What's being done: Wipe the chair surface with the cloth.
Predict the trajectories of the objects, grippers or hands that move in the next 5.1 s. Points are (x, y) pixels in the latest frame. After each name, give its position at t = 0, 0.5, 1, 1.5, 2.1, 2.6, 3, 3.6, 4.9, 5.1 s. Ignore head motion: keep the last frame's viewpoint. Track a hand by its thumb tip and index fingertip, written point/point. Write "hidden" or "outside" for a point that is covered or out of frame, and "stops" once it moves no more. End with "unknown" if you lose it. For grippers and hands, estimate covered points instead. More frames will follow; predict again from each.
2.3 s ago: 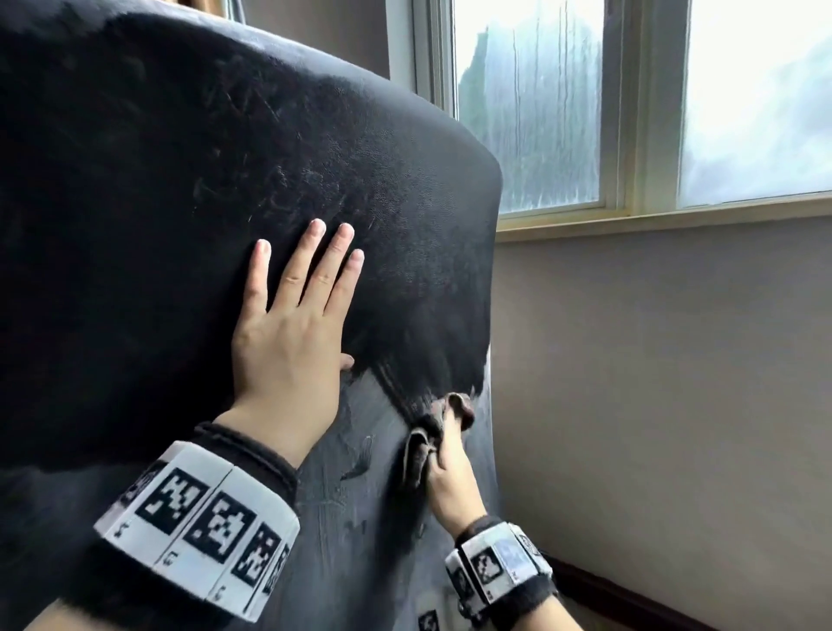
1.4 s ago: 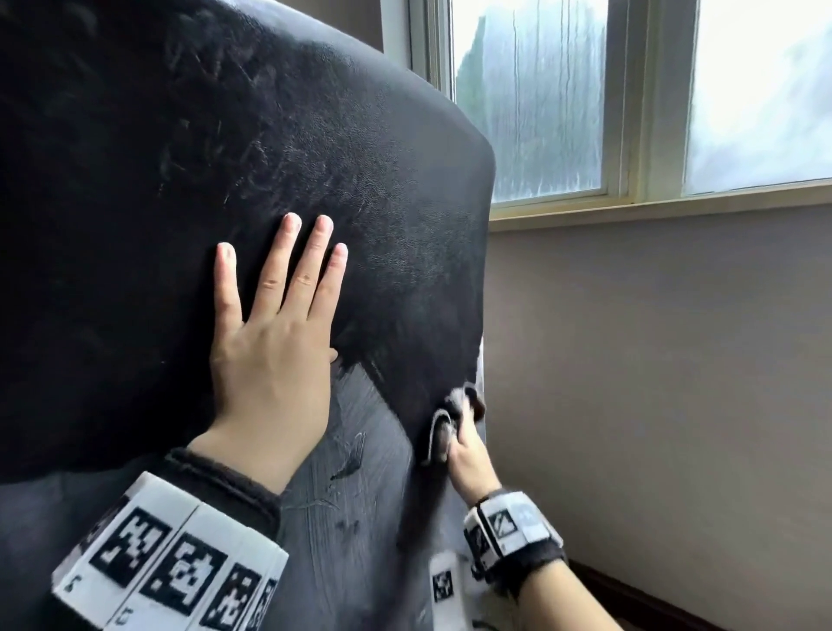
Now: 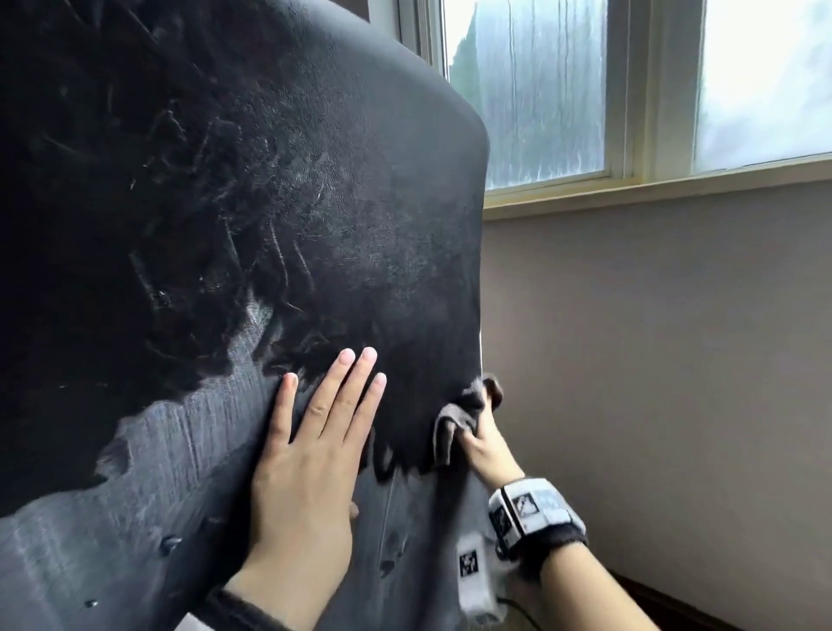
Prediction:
gray-brown cleaning cloth: (463, 414) (470, 413) (442, 493) (464, 523) (469, 494) (473, 491) (468, 559) (392, 464) (402, 540) (369, 404)
black leather swivel chair: (247, 319) (255, 333) (260, 334) (266, 336) (273, 350) (269, 351) (267, 351) (226, 375) (194, 374) (187, 383)
left hand: (365, 488)/(378, 364) (371, 491)/(384, 365) (376, 490)/(381, 367) (379, 484)/(387, 367) (381, 484)/(387, 366) (379, 486)/(386, 369) (377, 485)/(384, 369) (327, 519)/(347, 410) outside/(182, 454) outside/(130, 431)
right hand: (444, 419)/(472, 383) (459, 411)/(475, 385) (435, 496)/(465, 450) (445, 509)/(469, 489) (454, 497)/(474, 476) (455, 481)/(465, 465) (447, 550)/(461, 536) (385, 488)/(420, 436) (382, 516)/(400, 511) (345, 404)/(371, 379)

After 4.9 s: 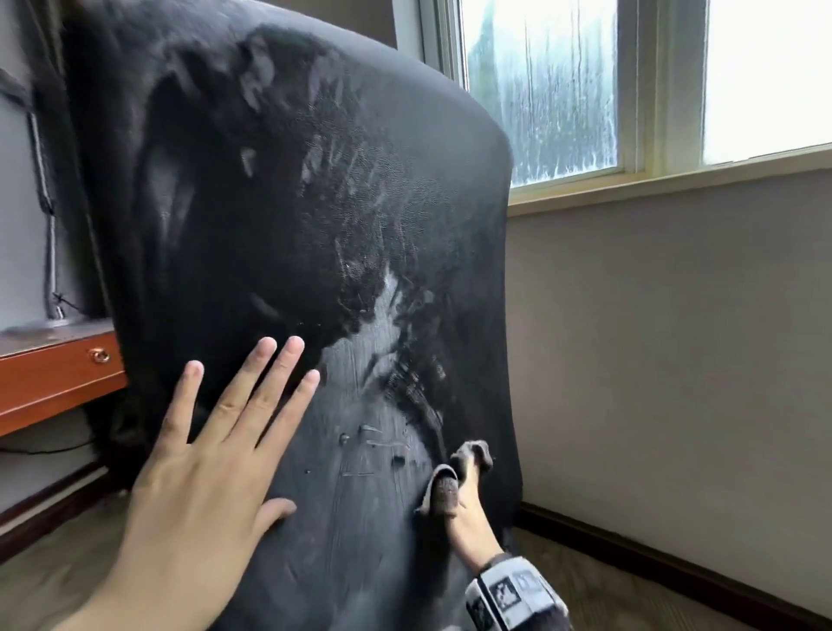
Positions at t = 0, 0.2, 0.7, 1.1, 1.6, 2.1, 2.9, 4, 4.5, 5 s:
gray-brown cleaning cloth: (452, 477) (425, 365) (389, 312) (403, 237) (336, 189) (296, 369) (272, 464) (379, 436) (326, 499) (372, 458)
black leather swivel chair: (312, 332) (318, 333) (321, 335) (329, 336) (334, 326) (317, 332) (319, 350) (321, 409) (322, 400) (336, 392)
left hand: (274, 559)/(310, 386) (286, 494)/(284, 364) (265, 525)/(300, 359) (288, 513)/(311, 348) (301, 519)/(317, 332) (295, 500)/(269, 339) (279, 591)/(253, 396) outside/(304, 446) outside/(319, 446) outside/(353, 444)
right hand: (437, 456)/(449, 457) (409, 362)/(424, 347) (379, 328)/(410, 271) (388, 240)/(409, 219) (323, 209)/(357, 133) (278, 412)/(261, 359) (222, 545)/(231, 438) (352, 467)/(385, 403) (301, 535)/(334, 446) (366, 479)/(373, 408)

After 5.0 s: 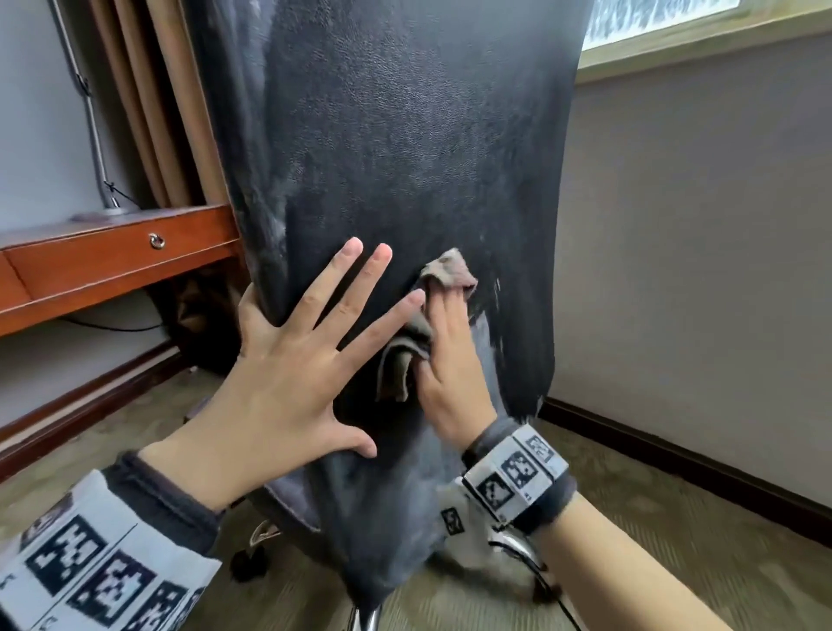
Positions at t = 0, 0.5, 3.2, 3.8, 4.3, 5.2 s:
gray-brown cleaning cloth: (422, 319) (453, 351) (419, 446) (359, 512) (398, 572) (393, 558)
black leather swivel chair: (390, 241) (413, 249) (422, 247) (413, 262) (405, 277) (398, 278)
left hand: (370, 471)/(407, 294) (356, 437)/(418, 309) (374, 367)/(452, 311) (341, 375)/(423, 321) (329, 377)/(408, 331) (299, 380)/(390, 335)
right hand: (416, 339)/(425, 270) (433, 364)/(440, 322) (410, 458)/(433, 376) (374, 533)/(344, 522) (412, 579)/(397, 581) (400, 585)/(383, 574)

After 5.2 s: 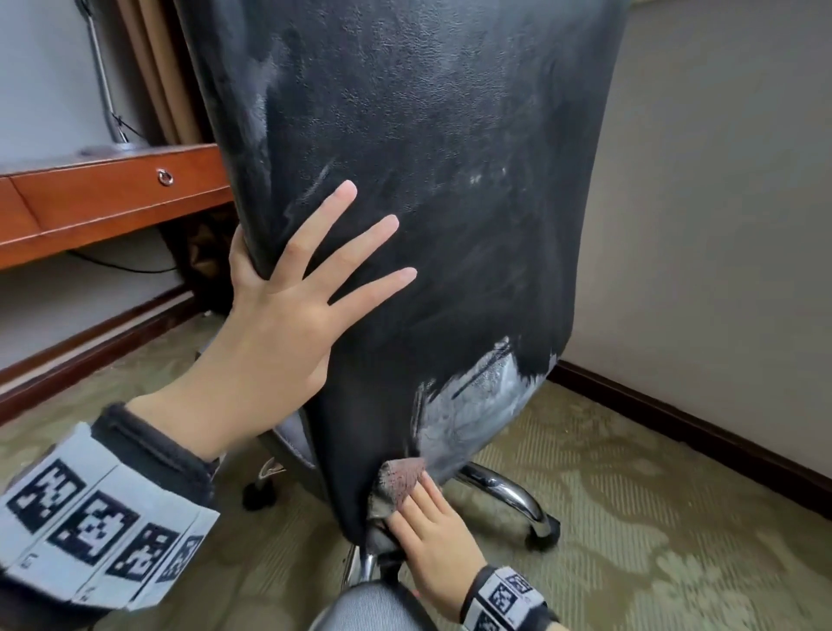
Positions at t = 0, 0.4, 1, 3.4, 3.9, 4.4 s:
gray-brown cleaning cloth: (393, 497) (422, 480) (445, 411) hidden hidden (486, 429)
black leather swivel chair: (410, 202) (395, 202) (379, 210) (378, 226) (369, 229) (367, 237)
left hand: (298, 309)/(398, 266) (350, 340)/(396, 275) (348, 348)/(386, 277) (402, 447)/(436, 342) (374, 456)/(426, 350) (402, 422)/(433, 349)
right hand: (398, 522)/(382, 510) (409, 503)/(405, 446) (426, 425)/(450, 367) unknown

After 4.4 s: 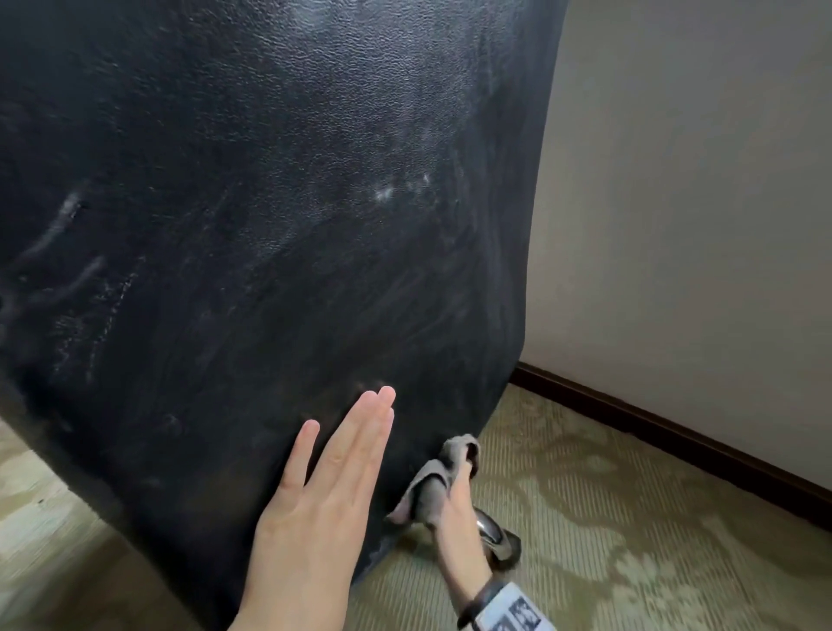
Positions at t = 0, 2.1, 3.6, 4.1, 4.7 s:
gray-brown cleaning cloth: (435, 481) (528, 504) outside hidden hidden
black leather swivel chair: (286, 247) (303, 222) stops
left hand: (327, 503)/(361, 405) (500, 523)/(522, 451) outside/(753, 310) unknown
right hand: (422, 447)/(437, 436) (475, 487)/(456, 488) outside/(793, 259) unknown

